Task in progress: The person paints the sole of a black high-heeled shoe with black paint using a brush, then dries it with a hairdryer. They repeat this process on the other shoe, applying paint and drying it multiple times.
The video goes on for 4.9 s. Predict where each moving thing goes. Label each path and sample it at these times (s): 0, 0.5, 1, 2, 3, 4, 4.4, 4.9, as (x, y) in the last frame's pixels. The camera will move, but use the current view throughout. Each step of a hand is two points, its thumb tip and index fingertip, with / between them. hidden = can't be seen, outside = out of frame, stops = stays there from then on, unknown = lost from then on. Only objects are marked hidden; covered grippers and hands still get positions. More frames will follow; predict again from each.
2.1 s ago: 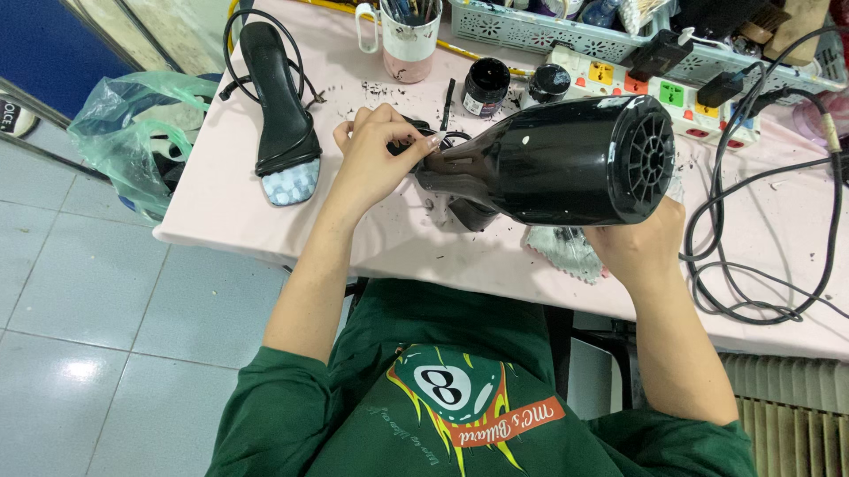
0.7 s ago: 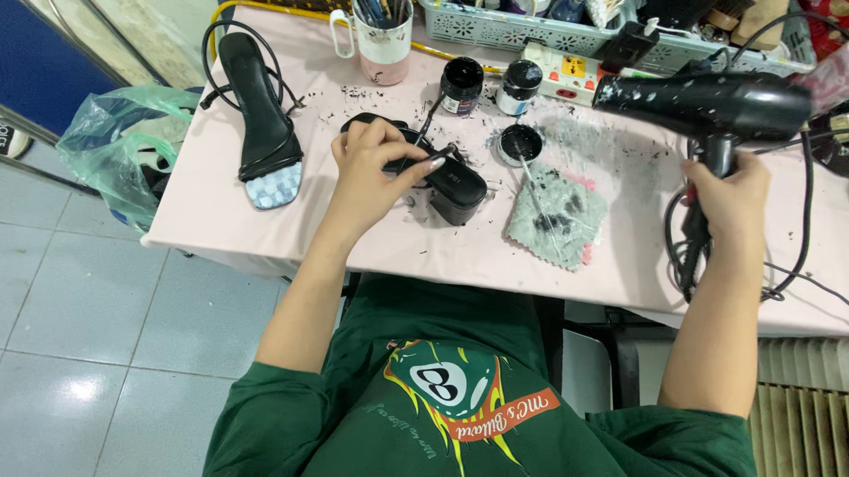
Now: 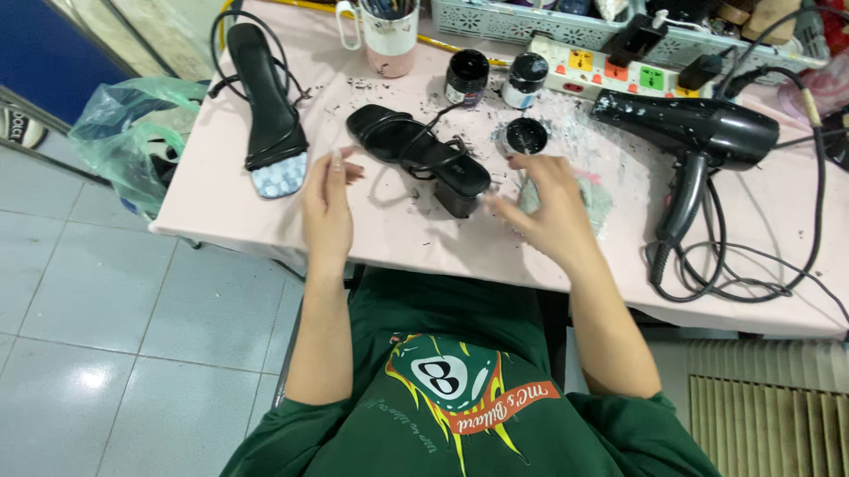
all-black heeled sandal: (418, 152) (415, 151) (401, 149) (121, 206) (183, 162) (255, 134) stops
black sandal with blue checkered toe: (267, 111) (267, 111) (267, 111) (256, 112) (385, 126) (488, 154) (458, 148) (413, 125)
left hand: (337, 159)/(354, 152) (360, 160)/(377, 149) (326, 183)/(396, 160) (149, 219)/(137, 205) (195, 167)/(184, 151) (298, 134)/(312, 120) (453, 141)/(456, 126) (387, 90)/(403, 90)
right hand: (490, 201)/(512, 163) (455, 205)/(478, 167) (429, 238)/(446, 217) (299, 110)/(307, 101) (407, 110)/(405, 121) (506, 143)/(499, 154) (475, 132)/(470, 138) (550, 130)/(559, 133)

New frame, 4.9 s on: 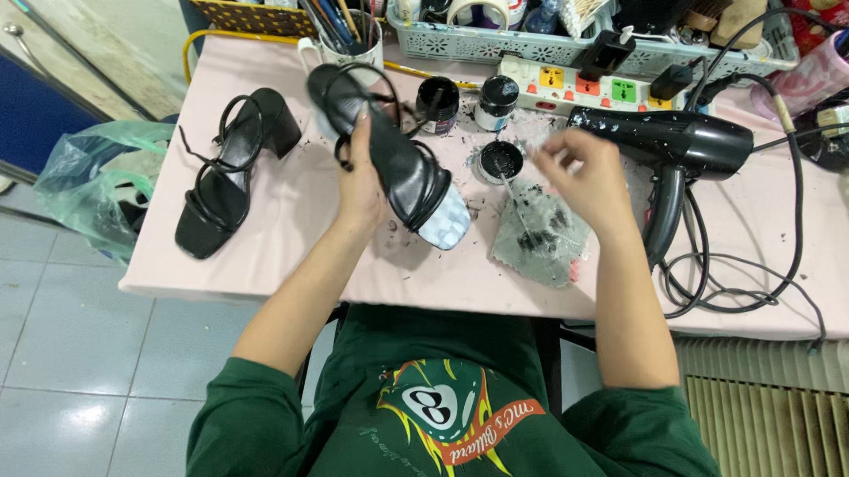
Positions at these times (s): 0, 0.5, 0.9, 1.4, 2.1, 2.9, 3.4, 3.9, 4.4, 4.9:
black sandal with blue checkered toe: (389, 154) (381, 149) (383, 155) (388, 151) (389, 151) (383, 153) (386, 152) (359, 166) stops
thin clear-handled paintbrush: (517, 209) (547, 159) (606, 121) (593, 152) (587, 157) (531, 49) (548, 136) (520, 133) (425, 123) (370, 97)
jar lid with black paint: (500, 162) (500, 162) (500, 162) (500, 162) (500, 162) (500, 162) (500, 162) (489, 158) (431, 144) (367, 107)
left hand: (360, 118)/(377, 116) (351, 132)/(363, 123) (359, 129)/(369, 125) (369, 126)/(372, 125) (370, 125)/(373, 125) (369, 129)/(372, 124) (370, 131)/(368, 126) (344, 204)/(342, 194) (396, 137)/(383, 83) (367, 78)/(347, 31)
right hand: (529, 153)/(538, 155) (547, 186)/(540, 183) (624, 155)/(612, 133) (587, 153)/(589, 153) (573, 152)/(580, 158) (518, 47)/(523, 53) (537, 135)/(544, 136) (509, 132)/(516, 137) (440, 122)/(445, 114) (378, 95)/(363, 62)

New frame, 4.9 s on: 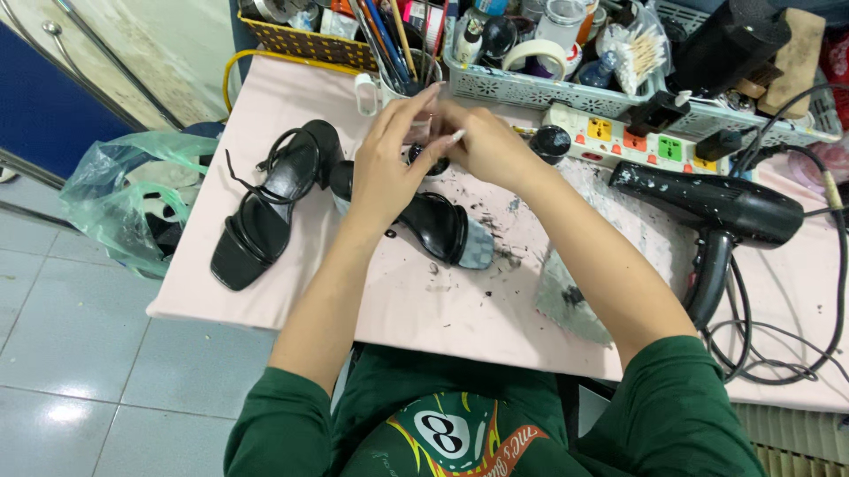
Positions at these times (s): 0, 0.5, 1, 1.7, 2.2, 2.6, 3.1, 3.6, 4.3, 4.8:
thin clear-handled paintbrush: (445, 156) (392, 126) (388, 122) (389, 127) (389, 128) (393, 129) (442, 124) (455, 127) (505, 143) (518, 152)
jar lid with black paint: (430, 158) (422, 152) (422, 152) (422, 152) (422, 152) (422, 152) (422, 152) (422, 152) (466, 182) (459, 190)
dark-handled craft tool: hidden (380, 35) (361, 22) (462, 35) (481, 15) (374, 42) hidden hidden hidden hidden
left hand: (448, 140)/(435, 95) (382, 110)/(385, 93) (382, 114)/(385, 94) (381, 113)/(384, 98) (381, 115)/(385, 98) (396, 120)/(381, 83) (395, 120)/(387, 97) (410, 168)/(396, 150) (407, 165)/(396, 161) (420, 184)/(406, 156)
right hand: (442, 147)/(431, 115) (405, 37)/(407, 27) (381, 49)/(379, 28) outside/(492, 1) (478, 16)/(494, 6) (427, 58)/(440, 24) (447, 122)/(455, 119) (459, 119)/(466, 119) (500, 135)/(507, 133) (512, 149)/(515, 154)

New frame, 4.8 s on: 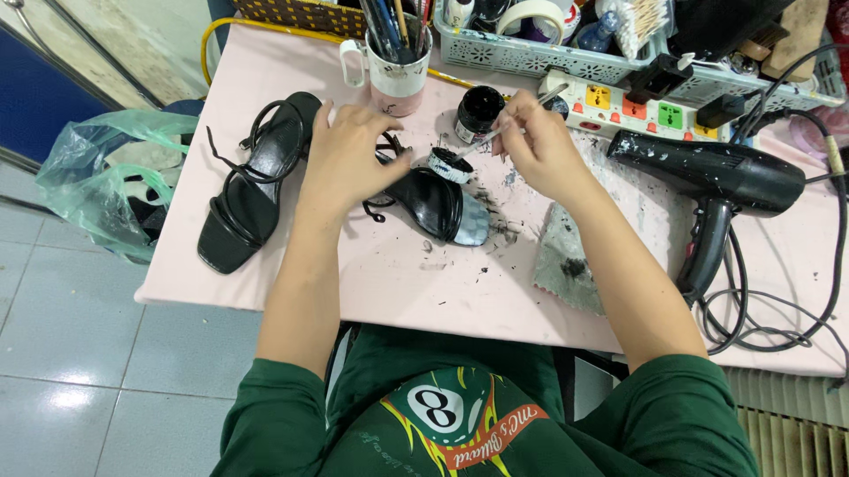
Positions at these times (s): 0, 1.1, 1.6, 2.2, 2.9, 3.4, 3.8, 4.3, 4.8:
thin clear-handled paintbrush: (511, 123) (536, 149) (608, 166) (618, 195) (547, 203) (548, 210) (548, 212) (540, 214) (539, 213)
jar lid with black paint: (450, 166) (467, 162) (532, 182) (521, 180) stops
left hand: (409, 160)/(394, 131) (463, 189)/(466, 111) (522, 202)/(516, 132) (440, 173)/(422, 163) (450, 205)/(430, 162) stops
right hand: (505, 120)/(508, 126) (536, 141)/(538, 146) (606, 158)/(609, 161) (600, 185)/(603, 184) (542, 198)/(541, 200) (541, 204)/(541, 207) (537, 205)/(536, 208) stops

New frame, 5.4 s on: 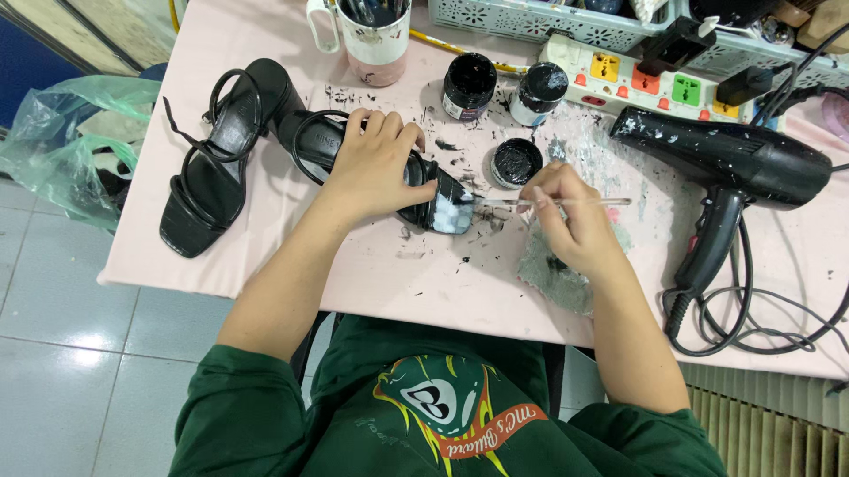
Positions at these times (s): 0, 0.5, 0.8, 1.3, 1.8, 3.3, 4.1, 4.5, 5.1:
thin clear-handled paintbrush: (547, 203) (545, 203) (545, 204) (523, 210) (526, 225) (508, 255) (516, 250) (515, 256) (511, 255)
right hand: (528, 193)/(528, 203) (533, 195)/(535, 203) (540, 193)/(541, 203) (519, 203)/(525, 205) (512, 215)/(518, 221) (493, 231)/(506, 238) (511, 224)/(519, 234) (505, 234)/(513, 243) (499, 235)/(506, 241)

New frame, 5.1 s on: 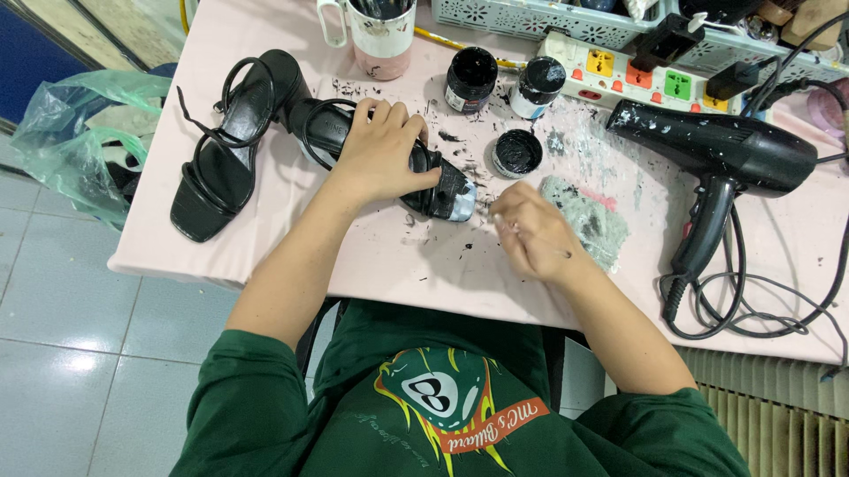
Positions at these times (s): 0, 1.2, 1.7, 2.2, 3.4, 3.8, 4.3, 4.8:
black hair dryer: (720, 152) (720, 152) (720, 152) (733, 148) (592, 126) (572, 146) (585, 127) (579, 134)
thin clear-handled paintbrush: (517, 231) (626, 232) (553, 235) stops
left hand: (436, 180)/(416, 131) (443, 177)/(426, 139) (446, 175)/(429, 146) (449, 184)/(422, 151) stops
right hand: (503, 219)/(509, 224) (618, 234)/(620, 228) (667, 218)/(642, 193) (706, 201)/(726, 199) (622, 201)/(629, 148) (610, 213)/(621, 169) (614, 197)/(626, 153) (608, 202)/(617, 160)

